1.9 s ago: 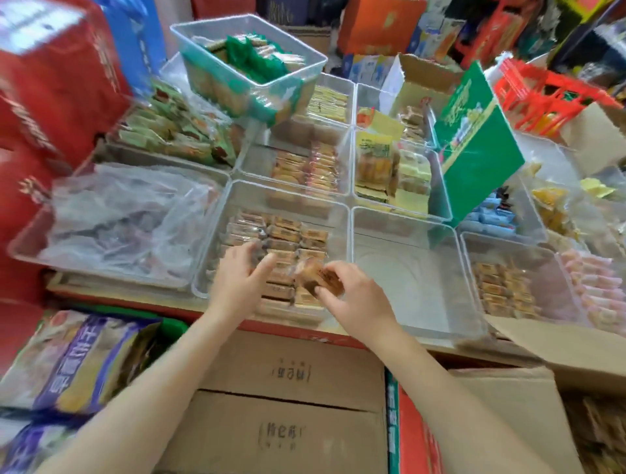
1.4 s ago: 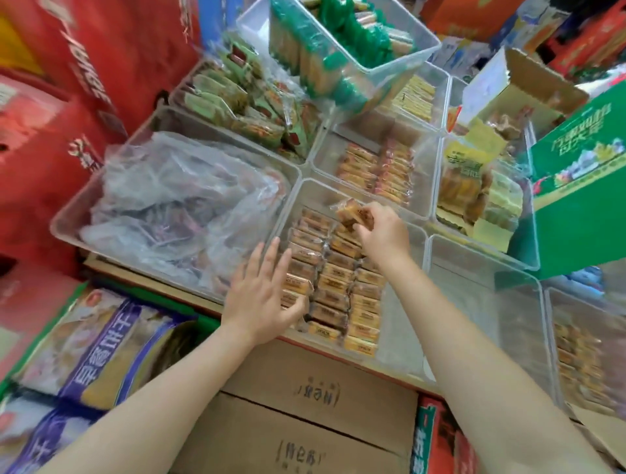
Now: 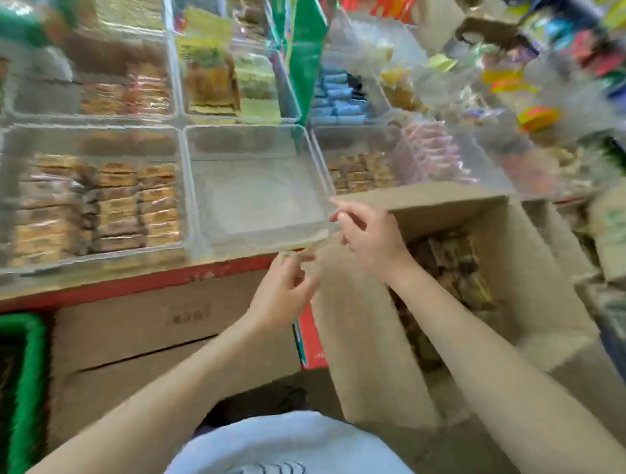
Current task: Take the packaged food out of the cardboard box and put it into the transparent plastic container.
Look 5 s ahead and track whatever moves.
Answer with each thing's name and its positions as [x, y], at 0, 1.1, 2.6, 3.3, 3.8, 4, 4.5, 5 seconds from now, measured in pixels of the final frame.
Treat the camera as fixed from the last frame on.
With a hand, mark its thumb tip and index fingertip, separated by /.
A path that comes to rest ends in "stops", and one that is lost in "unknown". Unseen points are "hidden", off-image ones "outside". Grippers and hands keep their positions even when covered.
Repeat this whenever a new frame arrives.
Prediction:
open cardboard box of snacks: [445, 298] [457, 307] [396, 255] [396, 255] [396, 255] [396, 255] [427, 298] [425, 285]
wrapped brown biscuit pack: hidden hidden [79, 134] [58, 151] stops
left hand: [323, 275]/[318, 257] [409, 308]/[383, 254] [23, 219]/outside [29, 222]/outside [10, 230]/outside [133, 268]/[126, 237] [429, 315]/[396, 258] [410, 322]/[400, 263]
right hand: [346, 218]/[336, 225] [443, 338]/[435, 333] [87, 135]/[96, 137] [59, 148]/[81, 153] [91, 196]/[60, 195] [155, 208]/[130, 213] [450, 277]/[435, 282] [422, 358]/[409, 351]

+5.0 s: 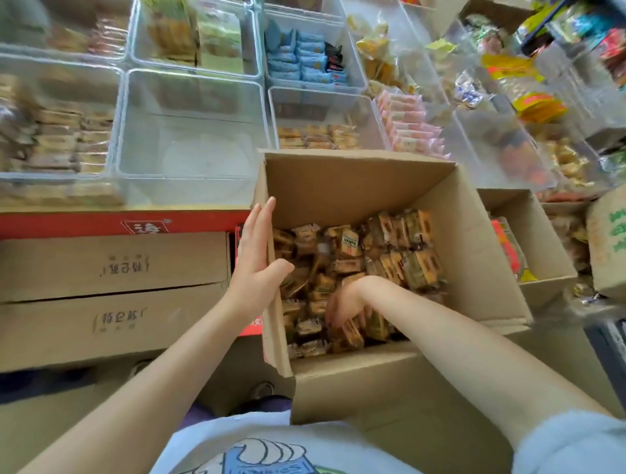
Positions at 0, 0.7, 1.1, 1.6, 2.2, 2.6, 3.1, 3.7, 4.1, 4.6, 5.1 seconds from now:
open cardboard box of snacks: [381, 264] [387, 268] [387, 268] [387, 268] [387, 268] [387, 268] [382, 285] [377, 283] [376, 252] stops
wrapped brown biscuit pack: [348, 330] [277, 190] [134, 169] [51, 173] [30, 180] stops
wrapped brown biscuit pack: hidden hidden hidden hidden hidden hidden hidden [314, 244] [256, 154] [82, 135] [25, 166]
left hand: [289, 264]/[277, 195] [271, 192]/[262, 175] [63, 152]/[76, 150] outside outside [83, 171]/[97, 161] [280, 242]/[268, 189] [290, 237]/[273, 188] [246, 147]/[232, 123] [4, 146]/outside outside
right hand: [336, 324]/[330, 318] [297, 185]/[274, 193] [105, 162]/[115, 155] [21, 164]/[32, 157] [12, 165]/[27, 164] [144, 124]/[133, 130] [319, 248]/[318, 251] [323, 225]/[325, 229] [286, 143]/[279, 145] [62, 136]/[82, 127] [3, 157]/[28, 156]

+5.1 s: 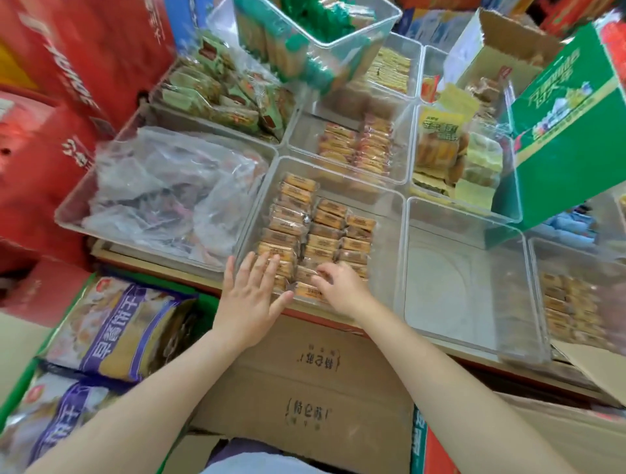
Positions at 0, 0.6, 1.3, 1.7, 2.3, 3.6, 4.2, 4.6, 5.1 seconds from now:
open cardboard box of snacks: [577, 415] [577, 415] outside outside outside [607, 432] stops
wrapped brown biscuit pack: [311, 276] [312, 273] [320, 257] [320, 257] [320, 257] [320, 257] [320, 257] [320, 252] [318, 258]
wrapped brown biscuit pack: hidden hidden hidden hidden hidden [414, 314] [312, 277] stops
left hand: [290, 287]/[272, 260] [287, 287]/[268, 256] outside/[622, 459] outside/[612, 460] outside/[615, 460] [393, 307]/[365, 280] [305, 293]/[287, 253] stops
right hand: [311, 276]/[316, 267] [319, 294]/[333, 265] outside [574, 456]/[559, 452] [497, 458]/[498, 414] [425, 330]/[426, 313] [319, 275]/[320, 267] [318, 276]/[331, 233] [317, 264]/[323, 250]

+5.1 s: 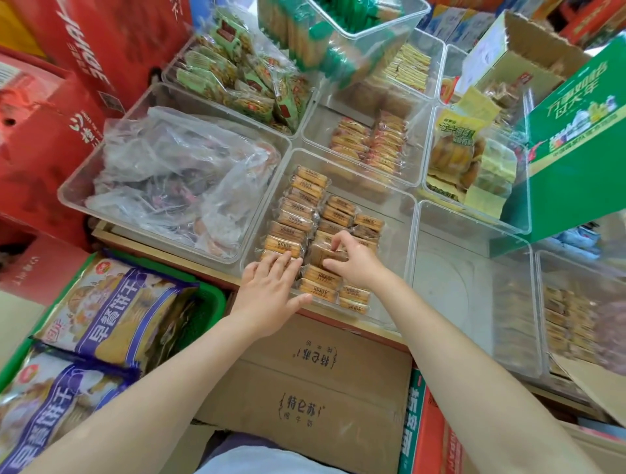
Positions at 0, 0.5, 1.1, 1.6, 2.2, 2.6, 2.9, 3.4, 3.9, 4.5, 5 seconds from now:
open cardboard box of snacks: [587, 430] [587, 430] [587, 430] [587, 430] outside outside outside [597, 391] stops
wrapped brown biscuit pack: hidden hidden hidden hidden hidden hidden outside outside [446, 373] [357, 235] [329, 238]
left hand: [312, 289]/[298, 251] [313, 290]/[299, 253] [311, 289]/[299, 253] [436, 390]/[433, 368] outside/[623, 470] outside outside outside [432, 324]/[413, 325] [314, 267]/[297, 244] [311, 260]/[295, 244]
right hand: [326, 262]/[332, 248] [321, 260]/[325, 247] [326, 272]/[338, 244] [499, 384]/[487, 388] outside outside outside/[553, 464] outside [462, 351]/[435, 357] [366, 232]/[363, 235] [334, 237]/[337, 236]

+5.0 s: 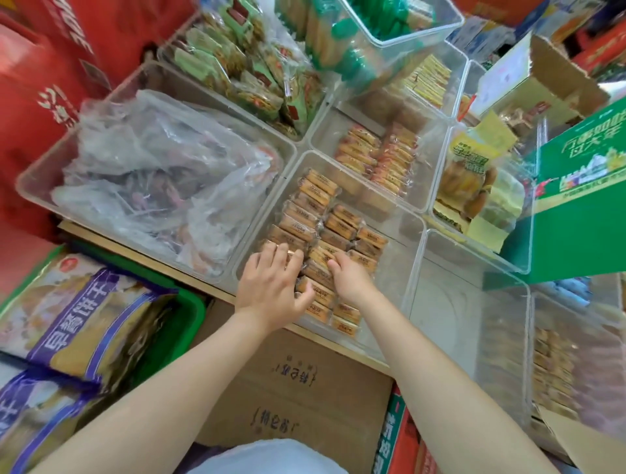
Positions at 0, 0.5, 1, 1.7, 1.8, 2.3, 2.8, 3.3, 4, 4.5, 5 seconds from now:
open cardboard box of snacks: [587, 450] [587, 450] [587, 450] outside outside outside outside outside stops
wrapped brown biscuit pack: hidden hidden hidden hidden hidden hidden outside outside [367, 255] [326, 253] [334, 242]
left hand: [304, 284]/[289, 261] [305, 282]/[291, 257] [323, 335]/[305, 335] outside outside outside outside outside [311, 320]/[286, 255] [306, 317]/[284, 253] [306, 315]/[293, 263]
right hand: [331, 258]/[333, 254] [343, 276]/[365, 259] [353, 352]/[352, 349] outside outside outside outside outside [378, 273]/[385, 261] [338, 266]/[340, 252] [372, 320]/[362, 305]

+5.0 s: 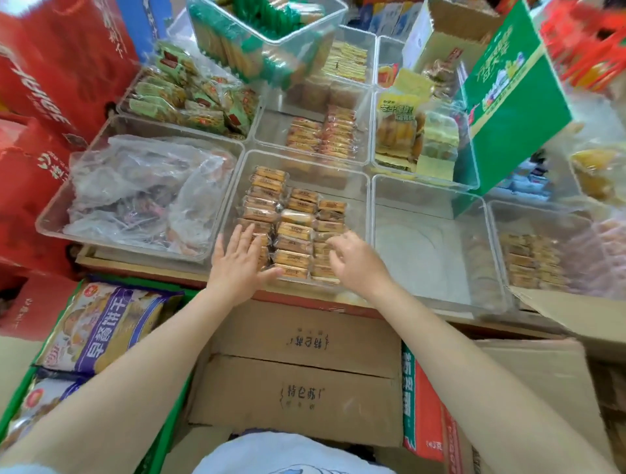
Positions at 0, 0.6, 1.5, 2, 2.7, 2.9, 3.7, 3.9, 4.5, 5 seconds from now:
open cardboard box of snacks: [558, 386] [576, 444] [571, 439] [577, 403] stops
wrapped brown biscuit pack: [297, 218] [297, 218] [297, 218] [297, 218] [297, 218] [298, 216] [302, 207] [304, 203] [293, 208] [298, 206]
wrapped brown biscuit pack: hidden hidden outside [583, 368] [326, 204] [301, 217] [295, 219] stops
left hand: [284, 264]/[265, 230] outside/[580, 351] [622, 429]/[601, 362] [594, 352]/[557, 338] [278, 236]/[265, 208] [275, 239]/[267, 214] [273, 239]/[264, 215] [273, 239]/[264, 213] [273, 241]/[265, 217] [288, 249]/[279, 232]
right hand: [336, 250]/[328, 244] outside/[622, 386] outside/[620, 392] outside/[592, 365] [331, 213]/[336, 205] [307, 213]/[304, 202] [296, 220]/[312, 196] [296, 212]/[311, 199] [292, 212]/[299, 199] [367, 249]/[357, 252]

